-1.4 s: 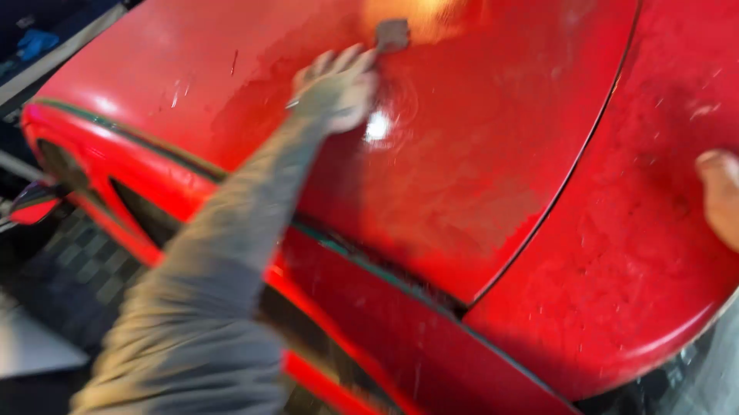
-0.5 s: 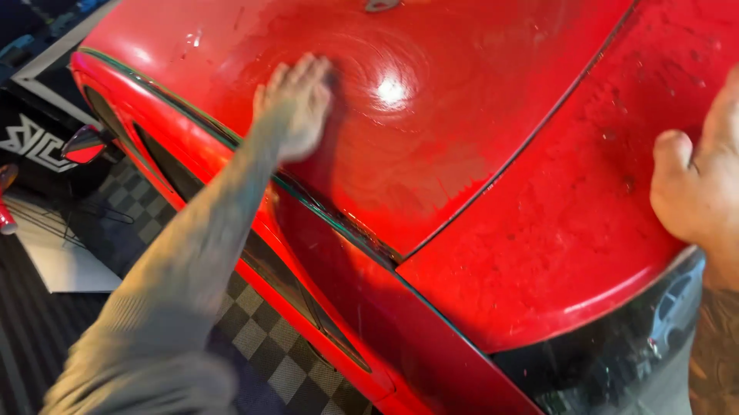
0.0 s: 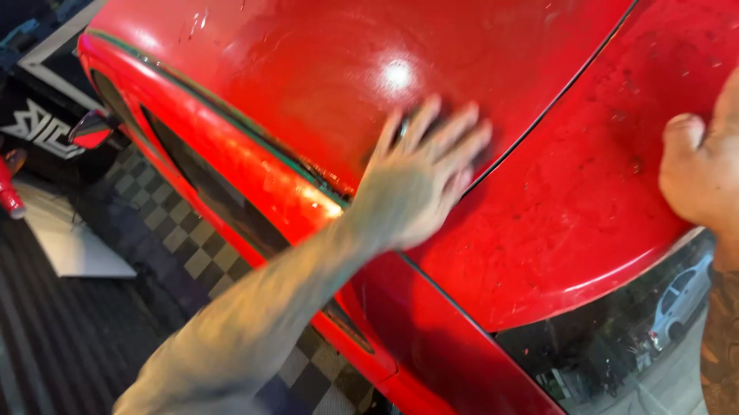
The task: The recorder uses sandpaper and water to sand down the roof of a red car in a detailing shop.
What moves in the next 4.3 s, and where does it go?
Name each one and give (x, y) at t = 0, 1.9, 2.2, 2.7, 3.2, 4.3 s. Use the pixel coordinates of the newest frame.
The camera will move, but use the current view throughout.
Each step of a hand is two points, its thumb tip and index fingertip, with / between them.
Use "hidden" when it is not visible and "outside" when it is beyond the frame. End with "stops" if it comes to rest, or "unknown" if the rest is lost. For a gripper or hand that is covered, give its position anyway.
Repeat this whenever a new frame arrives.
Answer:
dark grey square of wet sandpaper: (425, 138) (343, 77) (400, 89) (353, 45) (449, 90) (403, 13)
left hand: (437, 172)/(451, 130) (357, 82)/(359, 52) (391, 85)/(393, 48) (383, 69)/(387, 34) (442, 85)/(452, 47) (430, 41)/(445, 13)
right hand: (689, 121)/(723, 71) (676, 137)/outside (688, 132)/outside (677, 135)/outside (670, 147)/outside (673, 155)/outside

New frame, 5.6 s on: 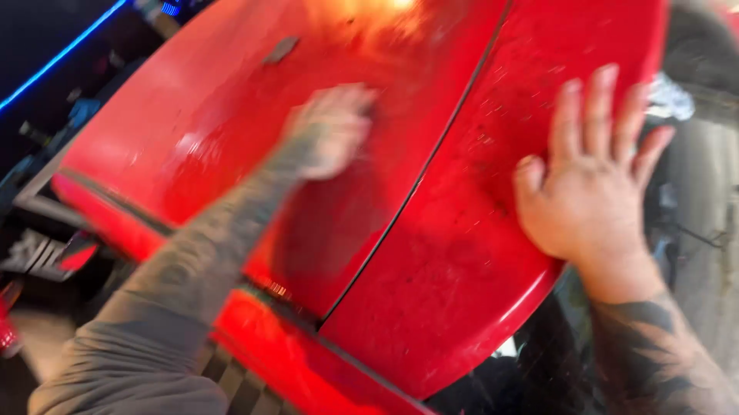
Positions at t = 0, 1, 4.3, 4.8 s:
dark grey square of wet sandpaper: (358, 111) (371, 128) (311, 82) (350, 43)
left hand: (368, 119)/(376, 87) (381, 136)/(387, 102) (318, 92)/(285, 90) (336, 41)/(295, 42)
right hand: (527, 158)/(571, 81) (541, 161)/(592, 79) outside outside

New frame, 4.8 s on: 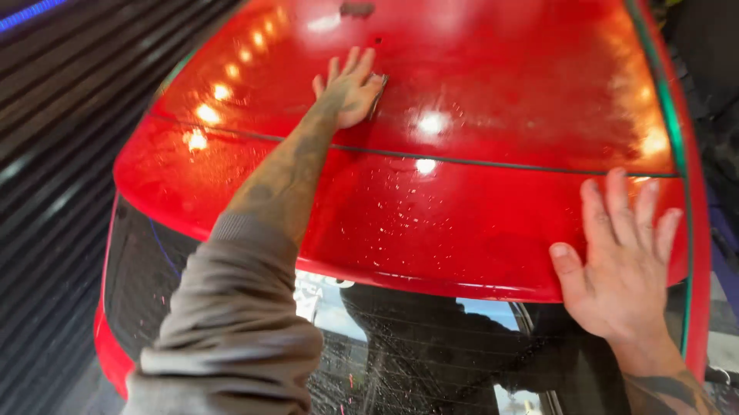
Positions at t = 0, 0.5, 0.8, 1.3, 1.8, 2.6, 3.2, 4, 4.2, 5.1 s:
dark grey square of wet sandpaper: (367, 90) (364, 101) (364, 101) (362, 95) hidden hidden hidden (388, 105) (386, 106) (380, 109)
left hand: (373, 79)/(363, 51) (202, 131)/(197, 106) (200, 127)/(193, 101) (218, 106)/(204, 79) (222, 87)/(195, 51) (235, 93)/(209, 60) (225, 75)/(204, 64) (218, 79)/(190, 52) (220, 84)/(191, 57) (220, 79)/(190, 49)
right hand: (553, 243)/(589, 183) (540, 201)/(563, 156) (370, 128)/(382, 93) (340, 83)/(365, 50) (322, 81)/(335, 53) (361, 77)/(371, 54) (365, 66)/(377, 42) (351, 89)/(356, 65) (345, 93)/(352, 67) (346, 96)/(348, 71)

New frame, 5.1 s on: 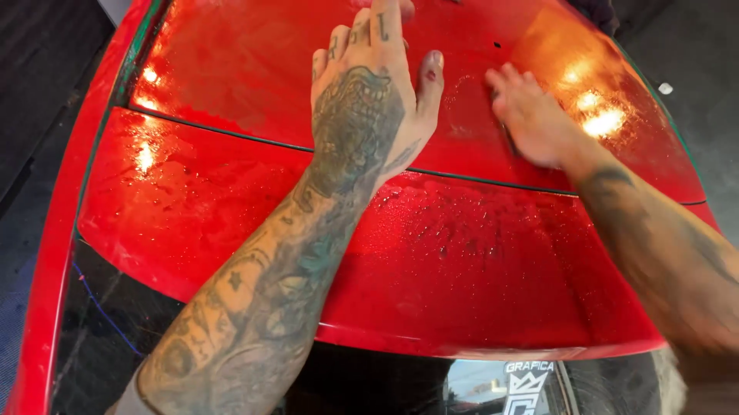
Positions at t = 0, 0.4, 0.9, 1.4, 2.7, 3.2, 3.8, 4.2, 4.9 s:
dark grey square of wet sandpaper: (515, 127) (504, 120) (490, 111) (476, 101) (503, 119) hidden hidden hidden hidden
left hand: (430, 57)/outside (424, 55)/outside (420, 54)/(384, 1) (415, 34)/outside (408, 45)/(384, 13) (395, 35)/outside (377, 29)/(359, 17) (417, 30)/outside outside
right hand: (480, 106)/(473, 77) (463, 90)/(460, 58) (451, 75)/(448, 48) (441, 90)/(432, 57) (498, 107)/(487, 75) (523, 89)/(513, 60) (508, 87)/(501, 58) (513, 94)/(510, 76) (668, 130)/(667, 103)

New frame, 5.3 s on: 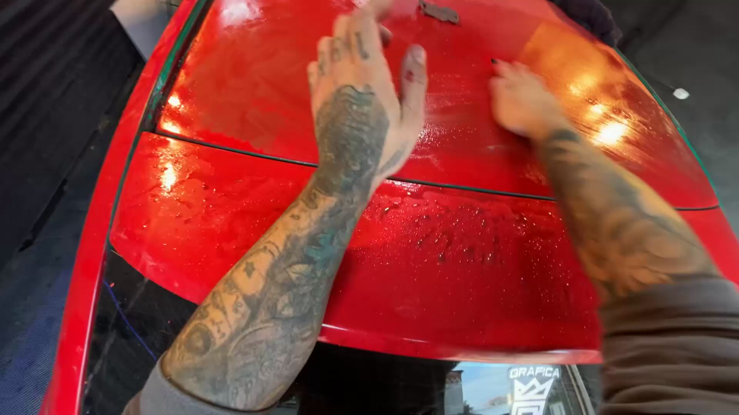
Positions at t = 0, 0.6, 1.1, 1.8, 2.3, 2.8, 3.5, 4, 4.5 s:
dark grey square of wet sandpaper: hidden hidden hidden hidden hidden (462, 111) (517, 147) hidden hidden
left hand: (420, 47)/(382, 6) (260, 17)/(252, 2) (358, 32)/(329, 6) (353, 33)/(333, 14) (382, 44)/(346, 1) (387, 41)/(363, 17) (415, 60)/(383, 28) (420, 66)/(384, 28) (420, 57)/(395, 28)
right hand: (499, 82)/(504, 63) (498, 117)/(495, 92) (385, 81)/(384, 51) (343, 108)/(339, 70) (459, 104)/(461, 81) (433, 109)/(433, 79) (512, 132)/(508, 103) (484, 139)/(478, 111) (494, 130)/(488, 101)

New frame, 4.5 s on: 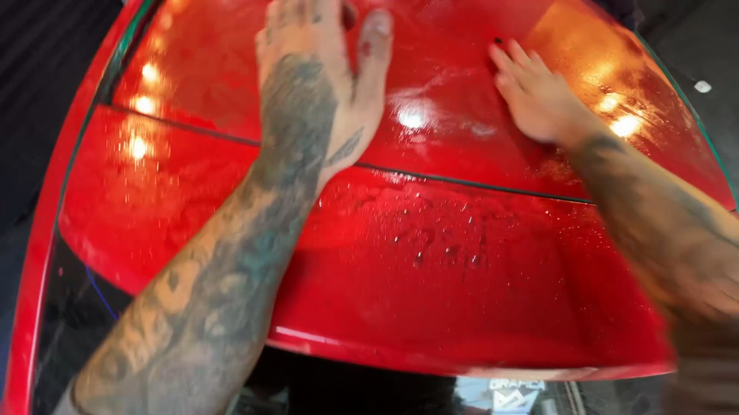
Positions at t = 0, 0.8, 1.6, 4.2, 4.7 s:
dark grey square of wet sandpaper: hidden hidden (521, 85) (361, 93) (451, 95)
left hand: (378, 17)/outside (371, 8)/outside (378, 3)/outside (381, 101)/(371, 76) (432, 106)/(431, 79)
right hand: (490, 93)/(483, 58) (464, 97)/(448, 61) (630, 77)/(633, 59) outside outside

